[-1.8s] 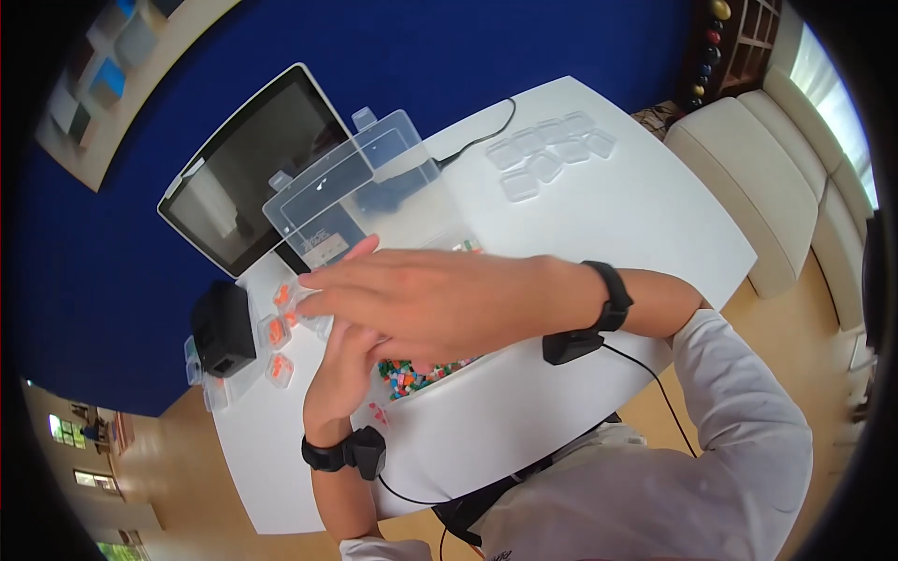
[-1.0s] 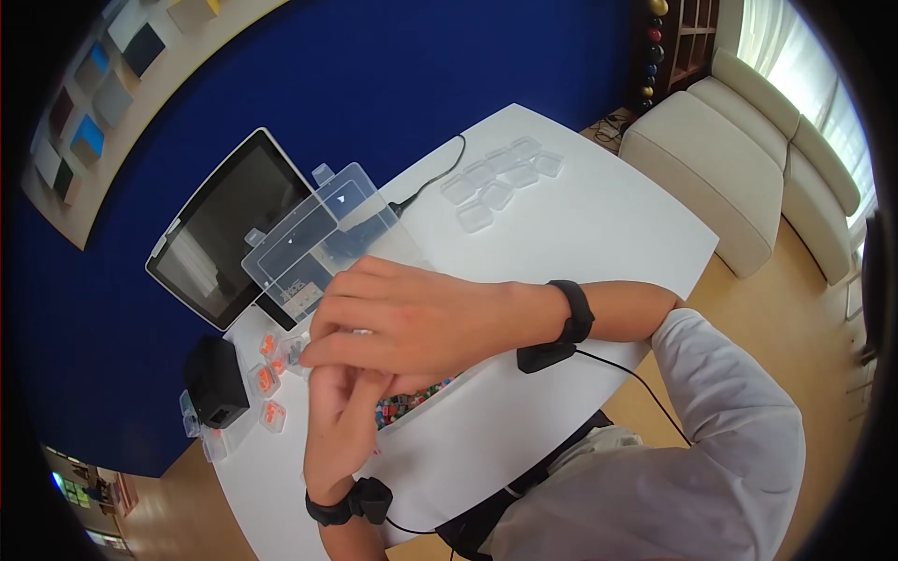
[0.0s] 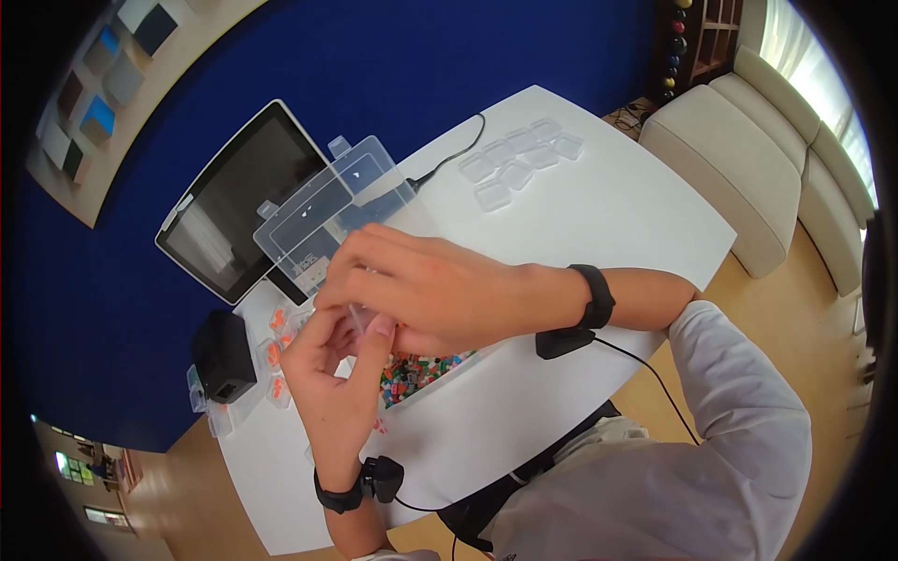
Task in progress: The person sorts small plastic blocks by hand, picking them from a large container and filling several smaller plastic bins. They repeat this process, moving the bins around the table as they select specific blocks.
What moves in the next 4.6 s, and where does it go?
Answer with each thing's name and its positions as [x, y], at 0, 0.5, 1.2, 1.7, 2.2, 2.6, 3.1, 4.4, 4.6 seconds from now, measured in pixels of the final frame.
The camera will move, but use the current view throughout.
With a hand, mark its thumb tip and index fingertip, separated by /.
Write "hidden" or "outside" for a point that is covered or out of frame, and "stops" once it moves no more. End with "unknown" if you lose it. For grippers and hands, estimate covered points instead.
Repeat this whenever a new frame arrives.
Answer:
small clear plastic box: [362, 320] [340, 296] [347, 292] [347, 296] [355, 304] [398, 232] [533, 217] [528, 223] [528, 223]
small clear box for green blocks: hidden hidden hidden hidden hidden hidden [321, 450] [386, 342] [386, 340]
left hand: [384, 319]/[373, 301] [346, 302]/[338, 290] [352, 300]/[340, 288] [357, 304]/[339, 284] [357, 312]/[334, 292] [336, 359]/[321, 326] [332, 473]/[300, 450] [405, 365]/[374, 314] [383, 362]/[360, 324]
right hand: [374, 327]/[335, 306] [378, 335]/[313, 276] [382, 316]/[316, 275] [402, 324]/[330, 285] [381, 313]/[314, 295] [394, 255]/[362, 207] [523, 221]/[530, 197] [413, 354]/[398, 313] [375, 379]/[352, 336]

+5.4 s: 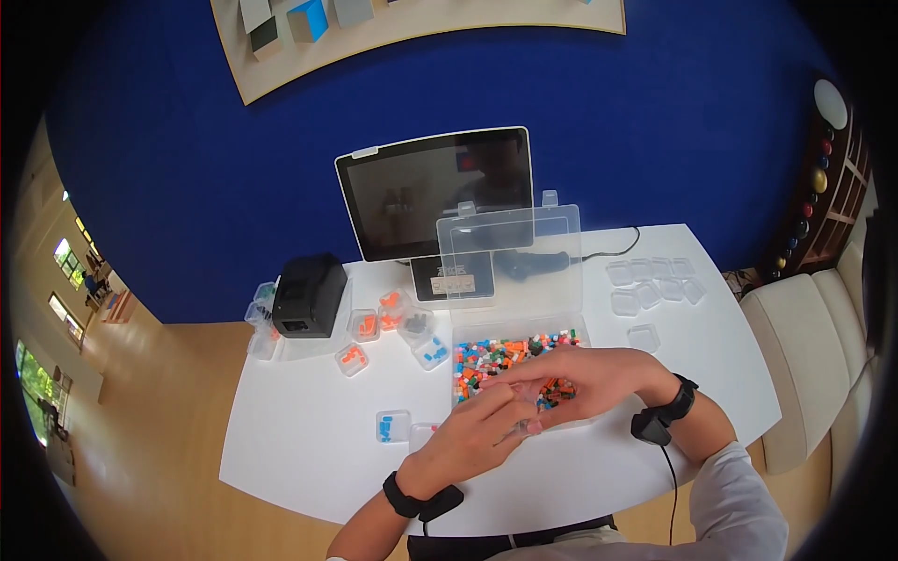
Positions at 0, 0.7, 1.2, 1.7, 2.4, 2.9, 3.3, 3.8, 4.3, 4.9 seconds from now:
small clear box for green blocks: [523, 418] [532, 405] [519, 403] [534, 386] [514, 405] [520, 405] [552, 398] [663, 297] [655, 326] [649, 317]
left hand: [532, 432]/[532, 418] [533, 430]/[529, 422] [521, 424]/[525, 402] [514, 410]/[528, 380] [528, 424]/[521, 386] [530, 424]/[531, 399] [545, 421]/[556, 396] [529, 411]/[534, 404] [473, 374]/[476, 367] [396, 450]/[400, 392]
right hand: [532, 430]/[485, 387] [536, 429]/[490, 402] [540, 413]/[503, 387] [541, 416]/[520, 371] [523, 432]/[507, 390] [517, 442]/[508, 398] [582, 425]/[562, 378] [677, 309]/[688, 276] [678, 342]/[674, 310] [681, 324]/[674, 299]

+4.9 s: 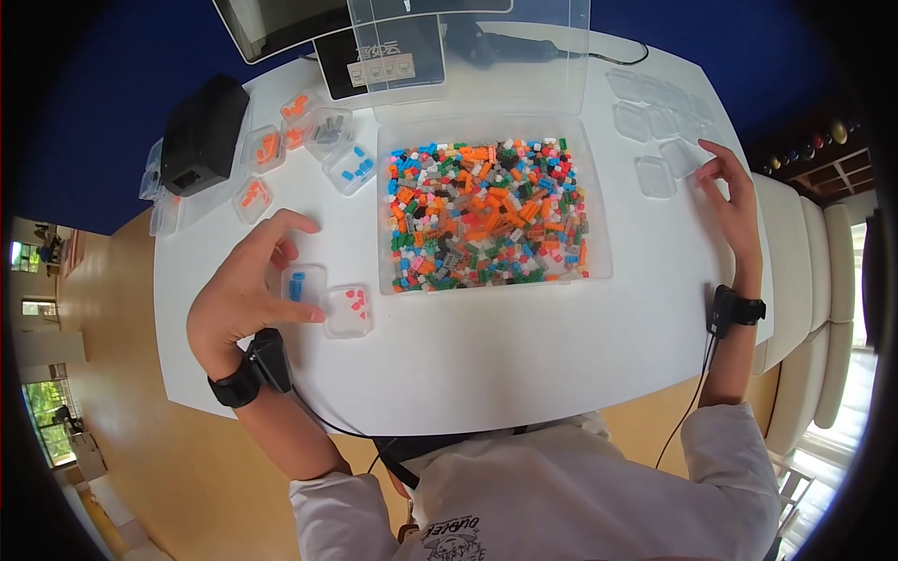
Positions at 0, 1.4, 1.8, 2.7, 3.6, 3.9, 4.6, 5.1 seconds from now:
small clear box for blue blocks: [303, 286] [393, 174] [444, 230] [426, 229] [440, 228] [441, 230] [442, 217] [445, 212]
left hand: [314, 329]/[309, 238] [398, 208]/[371, 139] [429, 238]/[441, 204] [443, 248]/[428, 233] [449, 262]/[449, 227] [450, 262]/[450, 228] [451, 258]/[437, 235] [457, 247]/[443, 215]
right hand: [703, 178]/[699, 143] [381, 219]/[378, 148] [426, 252]/[386, 180] [450, 249]/[372, 177] [457, 230]/[392, 194] [474, 226]/[392, 189] [494, 201]/[402, 183] [479, 182]/[425, 171]

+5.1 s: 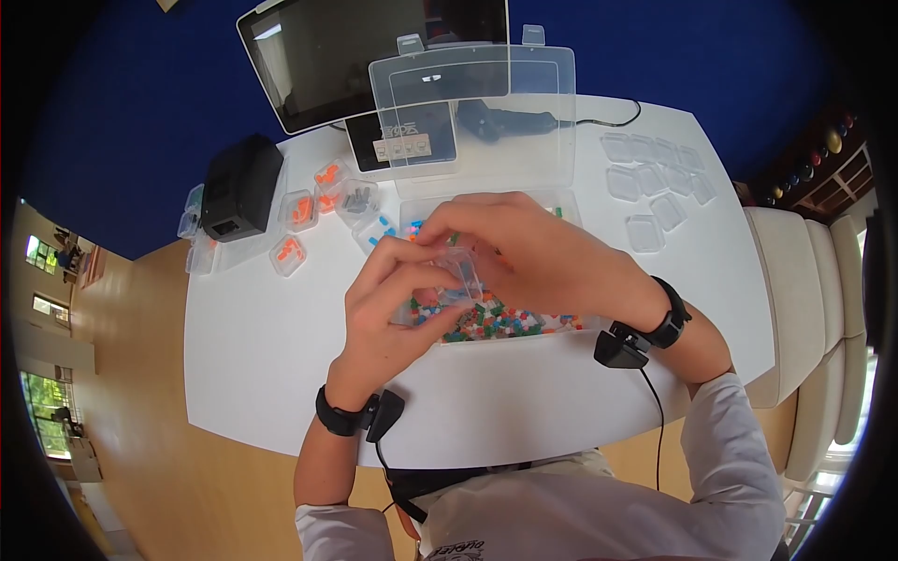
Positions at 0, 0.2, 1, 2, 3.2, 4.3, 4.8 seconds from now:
small clear box for blue blocks: [455, 278] [451, 276] [422, 270] [704, 176] [693, 212] [701, 212] [701, 212]
small clear box for orange blocks: [288, 254] [288, 254] [288, 254] [288, 254] [281, 253] [401, 268] [409, 305]
left hand: [464, 305]/[453, 280] [460, 304]/[442, 275] [436, 291]/[402, 263] [415, 287]/[405, 328] [299, 239]/[280, 240] [420, 296]/[410, 237] [449, 333]/[402, 226]
right hand: [479, 254]/[437, 247] [482, 254]/[432, 247] [459, 284]/[410, 254] [687, 193]/[713, 165] [710, 235]/[699, 198] [648, 288]/[635, 272] [451, 324]/[395, 299]

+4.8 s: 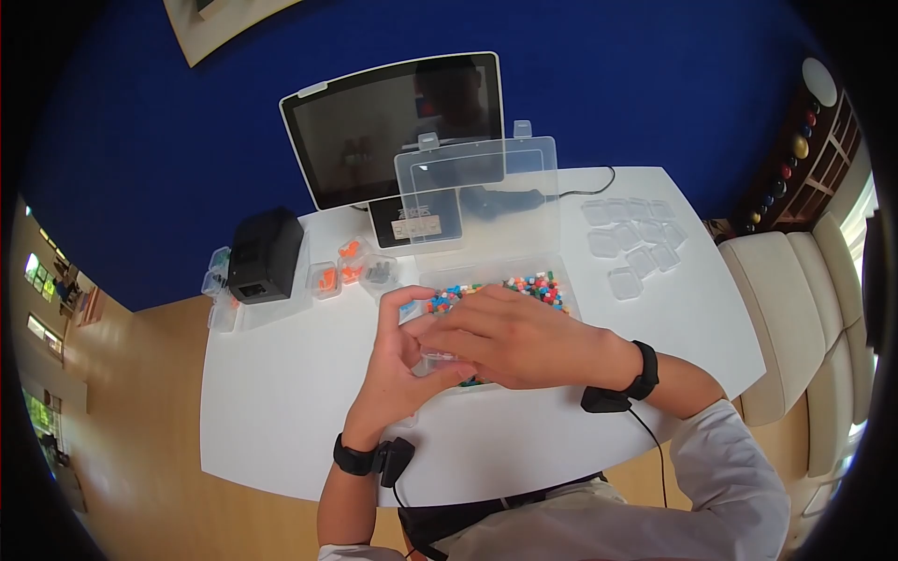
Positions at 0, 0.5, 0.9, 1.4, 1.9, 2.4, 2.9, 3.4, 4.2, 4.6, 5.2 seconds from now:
small clear box for orange blocks: [436, 353] [441, 364] [462, 374] [449, 359] [449, 356] [450, 353] [452, 350] [448, 351] [436, 348] [444, 347] [445, 345]
left hand: [471, 373]/[430, 290] [480, 382]/[428, 303] [494, 396]/[446, 324] [479, 385]/[440, 315] [474, 380]/[442, 316] [475, 374]/[445, 311] [476, 370]/[444, 306] [470, 369]/[441, 306] [451, 341]/[437, 305] [468, 347]/[450, 312] [475, 357]/[433, 294]
right hand: [471, 367]/[429, 346] [475, 363]/[448, 354] [479, 369]/[449, 365] [481, 365]/[445, 370] [476, 353]/[455, 344] [478, 349]/[460, 337] [479, 350]/[455, 335] [475, 355]/[459, 334] [476, 337]/[461, 322] [481, 338]/[452, 317] [472, 373]/[440, 325]

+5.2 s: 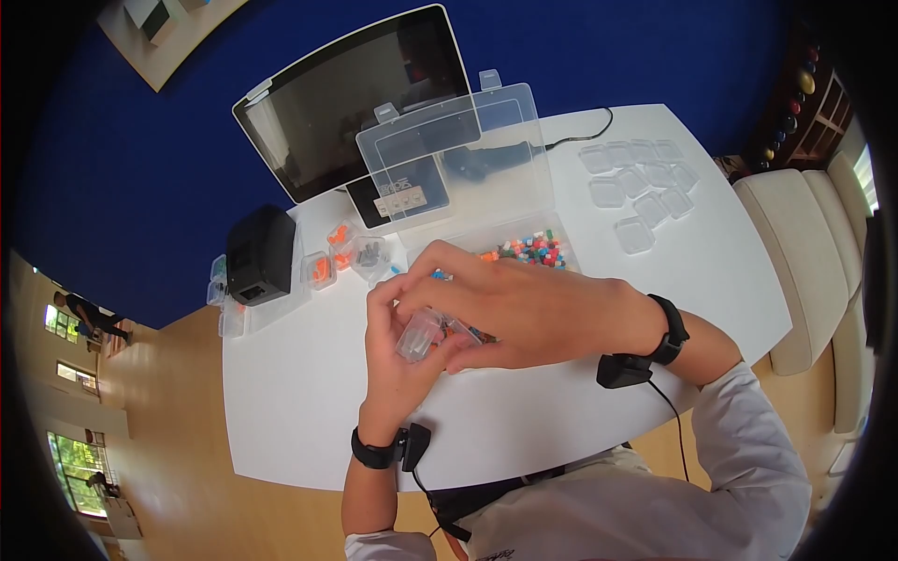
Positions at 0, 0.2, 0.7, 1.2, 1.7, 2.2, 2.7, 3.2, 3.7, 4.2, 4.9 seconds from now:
small clear box for orange blocks: [422, 335] [425, 338] [437, 359] [664, 201] [679, 246] stops
small clear box for pink blocks: hidden hidden hidden [409, 392] [409, 392] [430, 378] [461, 295] [483, 274] [451, 312] [574, 235] [712, 219]
left hand: [467, 338]/[413, 276] [470, 346]/[407, 273] [452, 421]/[411, 267] [363, 329]/[357, 320] [427, 425]/[397, 360] [446, 397]/[419, 331] [472, 326]/[424, 250] [430, 305]/[458, 275] [479, 320]/[426, 267] [429, 294]/[410, 267] [374, 286]/[361, 255]
right hand: [457, 361]/[413, 315] [453, 381]/[409, 330] [448, 369]/[428, 341] [659, 194]/[676, 185] [688, 241]/[706, 256] [598, 293]/[612, 263] [474, 325]/[448, 270] [484, 294]/[460, 269] [470, 334]/[434, 295] [563, 247]/[544, 209] [727, 238]/[713, 209]

